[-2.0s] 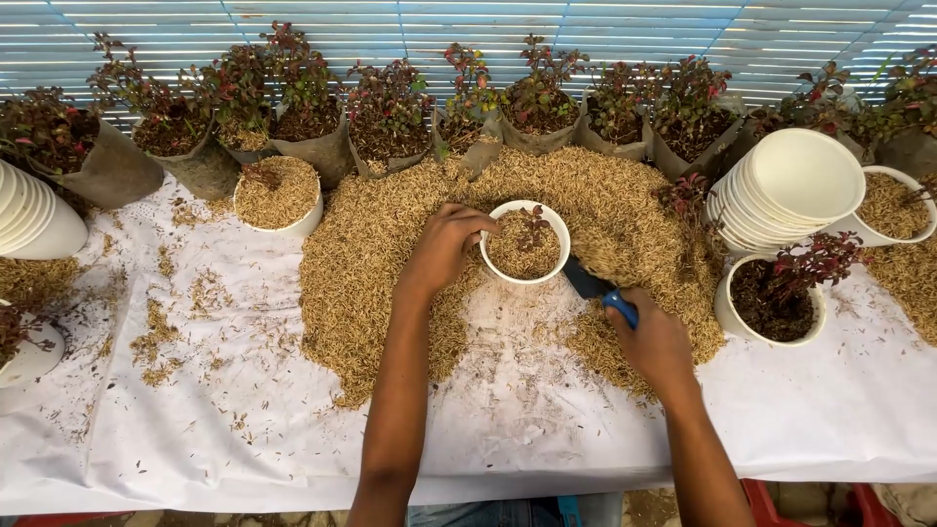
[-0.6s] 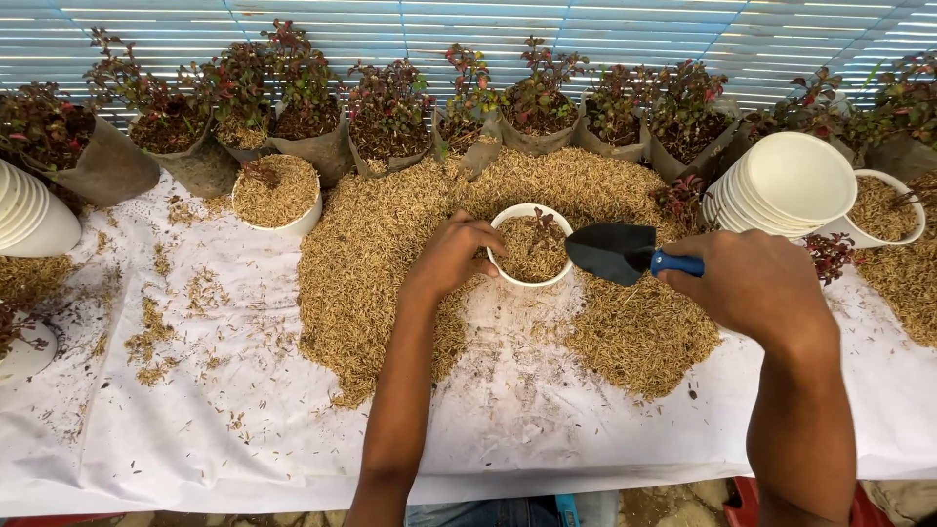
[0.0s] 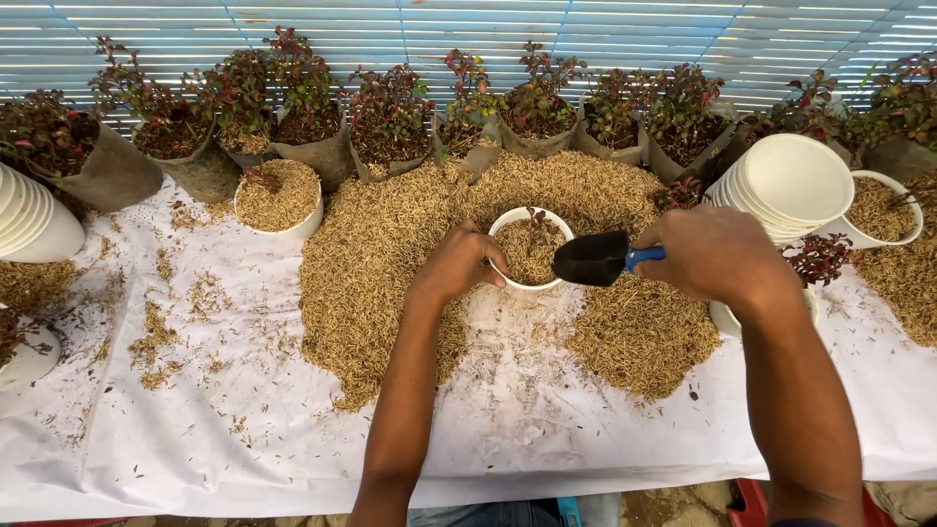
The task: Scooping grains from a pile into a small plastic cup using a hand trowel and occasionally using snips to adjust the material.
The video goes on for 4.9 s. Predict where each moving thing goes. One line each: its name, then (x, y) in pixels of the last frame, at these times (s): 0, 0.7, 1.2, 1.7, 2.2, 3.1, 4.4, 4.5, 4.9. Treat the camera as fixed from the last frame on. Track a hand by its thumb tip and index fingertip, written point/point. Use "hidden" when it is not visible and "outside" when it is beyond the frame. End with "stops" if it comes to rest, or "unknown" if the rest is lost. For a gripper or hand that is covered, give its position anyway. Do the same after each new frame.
black hand trowel with blue handle: (609, 258) (603, 231) (611, 244) (601, 268) (605, 251) (602, 269) (590, 284) stops
left hand: (508, 287)/(507, 278) (545, 274)/(540, 227) (544, 277)/(533, 246) (541, 280)/(539, 246) (543, 280)/(538, 245) (511, 289)/(510, 266) (500, 284)/(506, 280) (504, 293)/(508, 281) (519, 296)/(531, 296)
right hand: (645, 267)/(635, 265) (638, 246)/(624, 223) (653, 251)/(636, 252) (635, 279)/(632, 285) (641, 264)/(634, 273) (630, 283)/(633, 282) (594, 303)/(603, 282) stops

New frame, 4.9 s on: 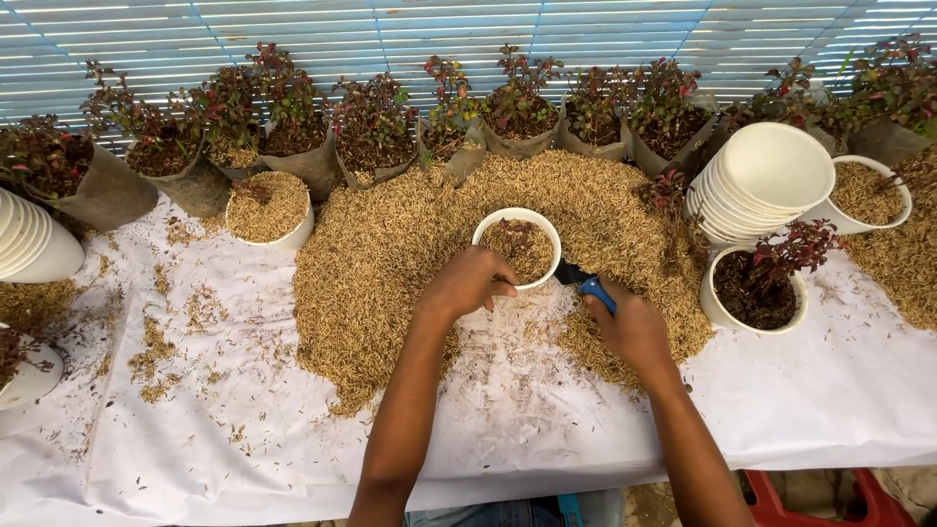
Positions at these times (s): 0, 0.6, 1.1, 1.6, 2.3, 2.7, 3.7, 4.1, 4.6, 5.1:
black hand trowel with blue handle: (584, 283) (591, 253) (569, 246) (623, 285) (584, 270) (586, 273) (570, 315) (577, 297) (579, 330) (556, 305)
left hand: (508, 295)/(520, 295) (488, 288)/(495, 285) (499, 289)/(508, 280) (494, 289)/(502, 286) (532, 284)/(505, 222) (539, 284)/(513, 234) (480, 269)/(491, 232) (475, 256)/(481, 241) (474, 246)/(483, 241) (471, 238)/(482, 227)
right hand: (588, 301)/(596, 281) (612, 285)/(618, 259) (599, 286)/(598, 254) (642, 317)/(647, 298) (590, 296)/(595, 273) (585, 292)/(592, 270) (597, 346)/(588, 330) (601, 332)/(596, 307) (606, 362)/(599, 339) (599, 330)/(574, 318)

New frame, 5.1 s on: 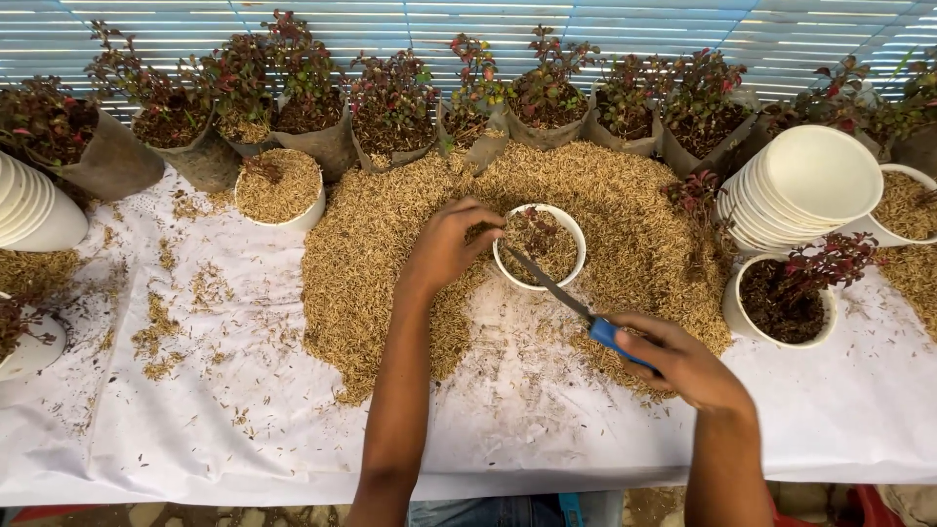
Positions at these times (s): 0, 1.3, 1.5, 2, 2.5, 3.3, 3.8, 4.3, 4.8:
black hand trowel with blue handle: (578, 309) (614, 266) (621, 271) (625, 322) (605, 271) (630, 333) (560, 294) (586, 310) (594, 308)
left hand: (494, 233)/(505, 223) (523, 251)/(526, 241) (527, 251)/(528, 238) (513, 283)/(518, 271) (503, 272)/(512, 281) (505, 275)/(510, 268) (455, 247)/(470, 223) (514, 272)/(516, 232) (524, 279)/(528, 237)
right hand: (623, 338)/(595, 323) (648, 305)/(639, 279) (656, 310)/(647, 280) (654, 351)/(636, 334) (609, 289)/(611, 266) (669, 369)/(652, 330) (600, 321)/(575, 297) (623, 345)/(608, 318) (626, 345)/(611, 318)

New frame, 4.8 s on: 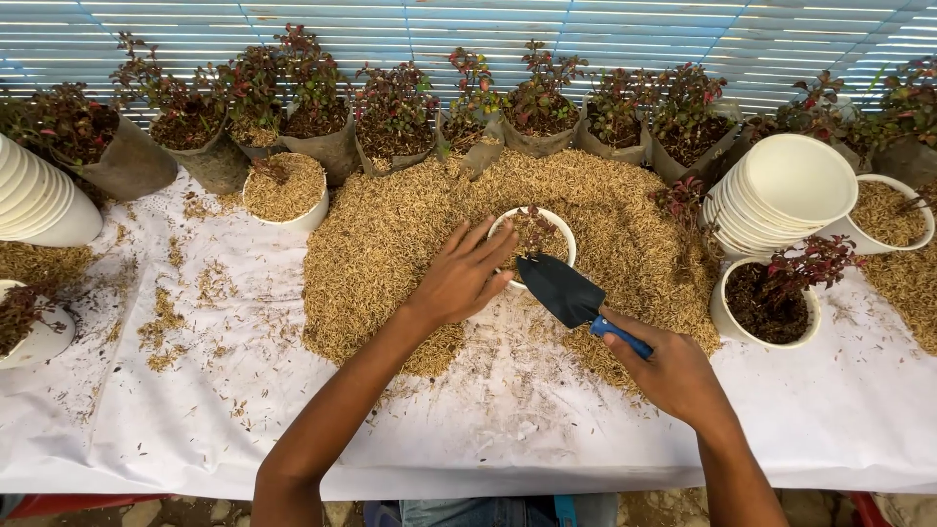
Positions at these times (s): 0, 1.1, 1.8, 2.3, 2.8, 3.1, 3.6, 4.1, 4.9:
black hand trowel with blue handle: (580, 303) (600, 305) (599, 283) (617, 269) (619, 219) (585, 233) (564, 220) (582, 234) (606, 306)
left hand: (513, 275)/(518, 236) (513, 273)/(518, 229) (506, 281)/(508, 281) (500, 276)/(505, 284) (511, 291)/(522, 285) (510, 286)/(523, 286) (521, 289)/(527, 284) (528, 292)/(529, 274) (506, 283)/(503, 281)
right hand: (611, 338)/(597, 313) (630, 343)/(623, 313) (610, 303)/(609, 282) (634, 298)/(635, 273) (636, 264)/(641, 234) (616, 268)/(614, 252) (606, 248)/(597, 234) (619, 270)/(612, 253) (631, 329)/(618, 316)

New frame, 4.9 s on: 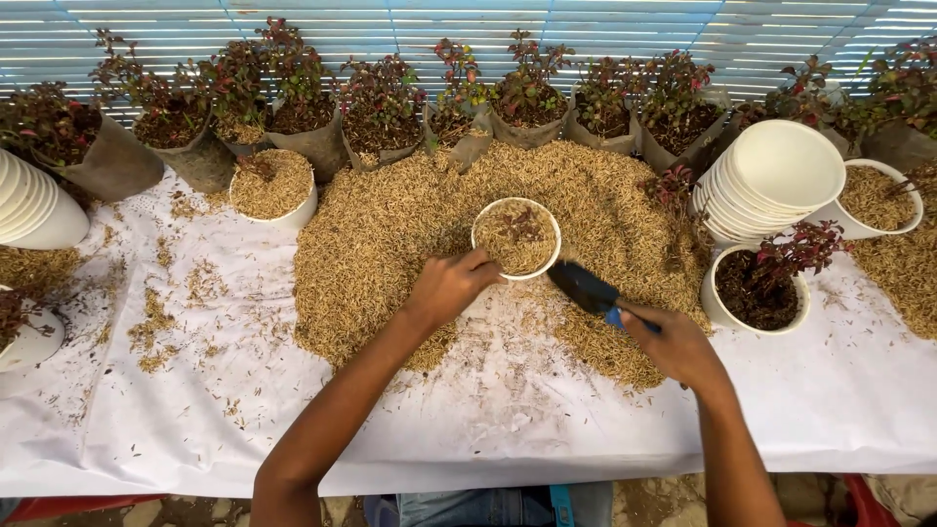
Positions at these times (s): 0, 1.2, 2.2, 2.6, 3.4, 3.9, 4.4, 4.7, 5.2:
black hand trowel with blue handle: (599, 297) (606, 201) (608, 232) (608, 289) (618, 248) (577, 248) (569, 242) (563, 231) (573, 239)
left hand: (499, 276)/(496, 274) (495, 276)/(499, 232) (516, 279)/(507, 220) (498, 285)/(501, 242) (517, 285)/(508, 277) (525, 267)/(504, 214) stops
right hand: (624, 319)/(611, 307) (631, 241)/(634, 217) (637, 268)/(630, 248) (632, 315)/(624, 302) (631, 282)/(640, 258) (601, 287)/(597, 263) (601, 279)/(592, 260) (595, 264)/(588, 250) (604, 276)/(594, 261)

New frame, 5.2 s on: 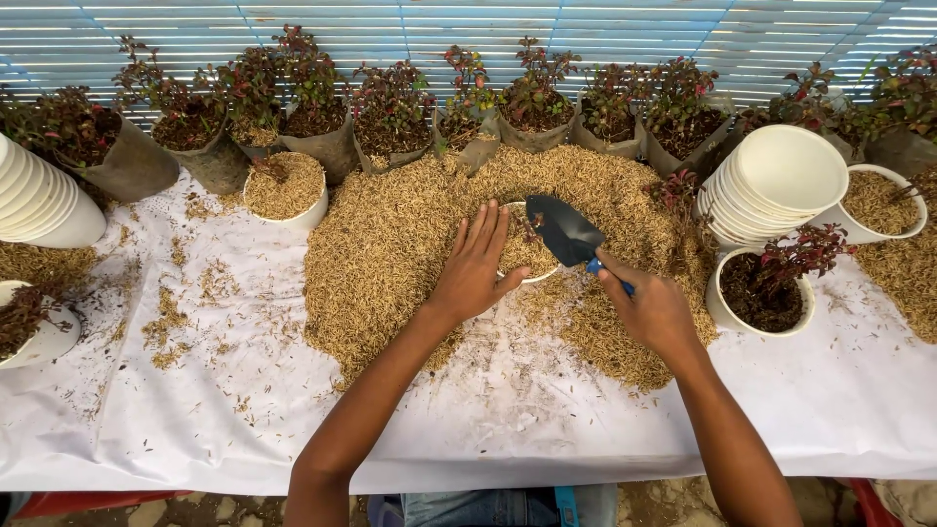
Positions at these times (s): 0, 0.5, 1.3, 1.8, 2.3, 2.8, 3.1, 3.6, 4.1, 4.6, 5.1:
black hand trowel with blue handle: (577, 242) (591, 285) (555, 306) (593, 275) (591, 247) (637, 242) (646, 247) (594, 239) (624, 235) (612, 253) (617, 256)
left hand: (531, 269)/(506, 212) (527, 262)/(501, 207) (505, 250)/(502, 205) (520, 249)/(522, 215) (510, 246)/(508, 201) (527, 287)/(526, 276) (522, 283)/(524, 281) (517, 280)/(520, 283) (517, 278)/(523, 286) (514, 276)/(523, 279) (505, 276)/(513, 278)
right hand: (608, 278)/(598, 263) (623, 330)/(616, 310) (591, 344)/(579, 326) (624, 316)/(617, 296) (623, 283)/(617, 267) (587, 283)/(590, 275) (572, 246)/(582, 250) (543, 243)/(551, 246) (553, 241)/(558, 253) (544, 249)/(554, 263) (544, 251)/(543, 272)

